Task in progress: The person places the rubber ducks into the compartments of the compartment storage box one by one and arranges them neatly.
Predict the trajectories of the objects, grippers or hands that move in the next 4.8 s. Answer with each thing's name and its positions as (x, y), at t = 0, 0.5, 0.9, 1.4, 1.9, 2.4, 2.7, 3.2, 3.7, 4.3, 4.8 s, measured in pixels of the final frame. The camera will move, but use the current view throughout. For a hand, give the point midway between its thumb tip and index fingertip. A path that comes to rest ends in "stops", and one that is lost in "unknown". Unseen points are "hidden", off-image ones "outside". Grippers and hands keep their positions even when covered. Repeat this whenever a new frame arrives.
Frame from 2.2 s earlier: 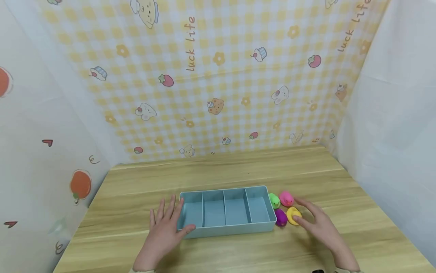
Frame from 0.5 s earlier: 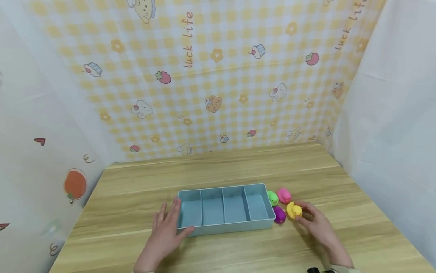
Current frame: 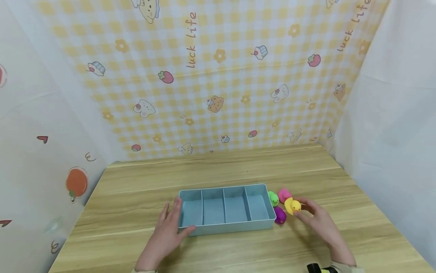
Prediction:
yellow rubber duck: (293, 206) (283, 201) (273, 199) (257, 199) (249, 199) (239, 199) (236, 198) (226, 197) (215, 197) (199, 199) (191, 202)
right hand: (292, 207) (282, 202) (272, 200) (256, 201) (247, 201) (237, 199) (234, 198) (223, 198) (213, 198) (196, 201) (186, 206)

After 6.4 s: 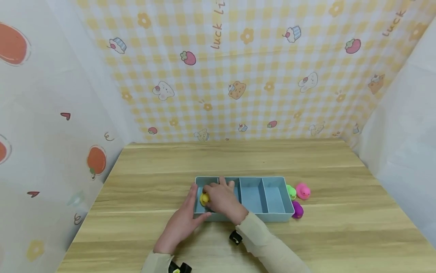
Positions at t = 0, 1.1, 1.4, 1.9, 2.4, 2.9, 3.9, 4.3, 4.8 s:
right hand: (201, 202) (206, 196) (210, 194) (220, 192) (232, 191) (243, 189) (269, 187) (282, 190) (299, 199)

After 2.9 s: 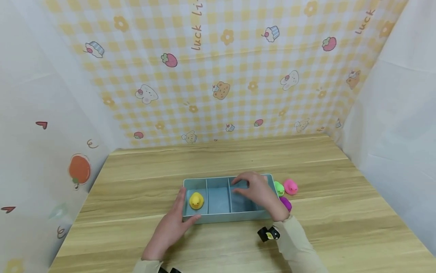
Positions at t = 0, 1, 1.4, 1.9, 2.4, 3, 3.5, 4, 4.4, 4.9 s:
purple rubber duck: (286, 204) (286, 204) (286, 204) (286, 204) (286, 204) (286, 205) (287, 201) (288, 191) (281, 186) (268, 187)
right hand: (230, 189) (256, 185) (270, 187) (286, 194) (284, 205) (283, 206) (287, 203) (288, 193) (281, 188) (268, 189)

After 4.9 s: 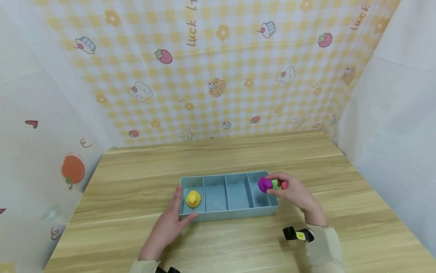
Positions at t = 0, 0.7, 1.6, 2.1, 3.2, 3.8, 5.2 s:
purple rubber duck: (265, 184) (247, 187) (227, 189) (220, 192) (214, 194) stops
right hand: (265, 187) (245, 190) (226, 192) (217, 195) (211, 198) stops

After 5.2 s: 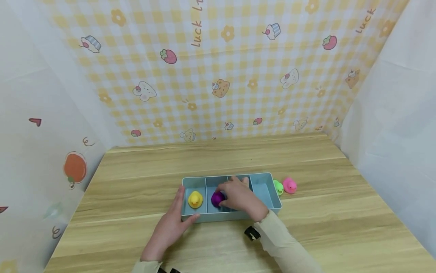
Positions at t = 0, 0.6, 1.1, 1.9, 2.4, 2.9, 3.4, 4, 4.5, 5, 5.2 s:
right hand: (215, 202) (217, 196) (228, 190) (244, 186) (259, 184) (276, 182) (288, 183) (290, 186) (289, 187) (291, 186) (291, 184)

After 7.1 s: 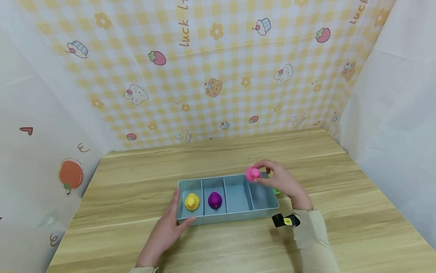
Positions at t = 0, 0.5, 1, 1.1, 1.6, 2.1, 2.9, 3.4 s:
pink rubber duck: (253, 174) (242, 182) (237, 192) (236, 193) (235, 197) stops
right hand: (251, 176) (240, 185) (235, 196) (235, 198) (234, 203) (233, 202) (239, 190) (257, 185)

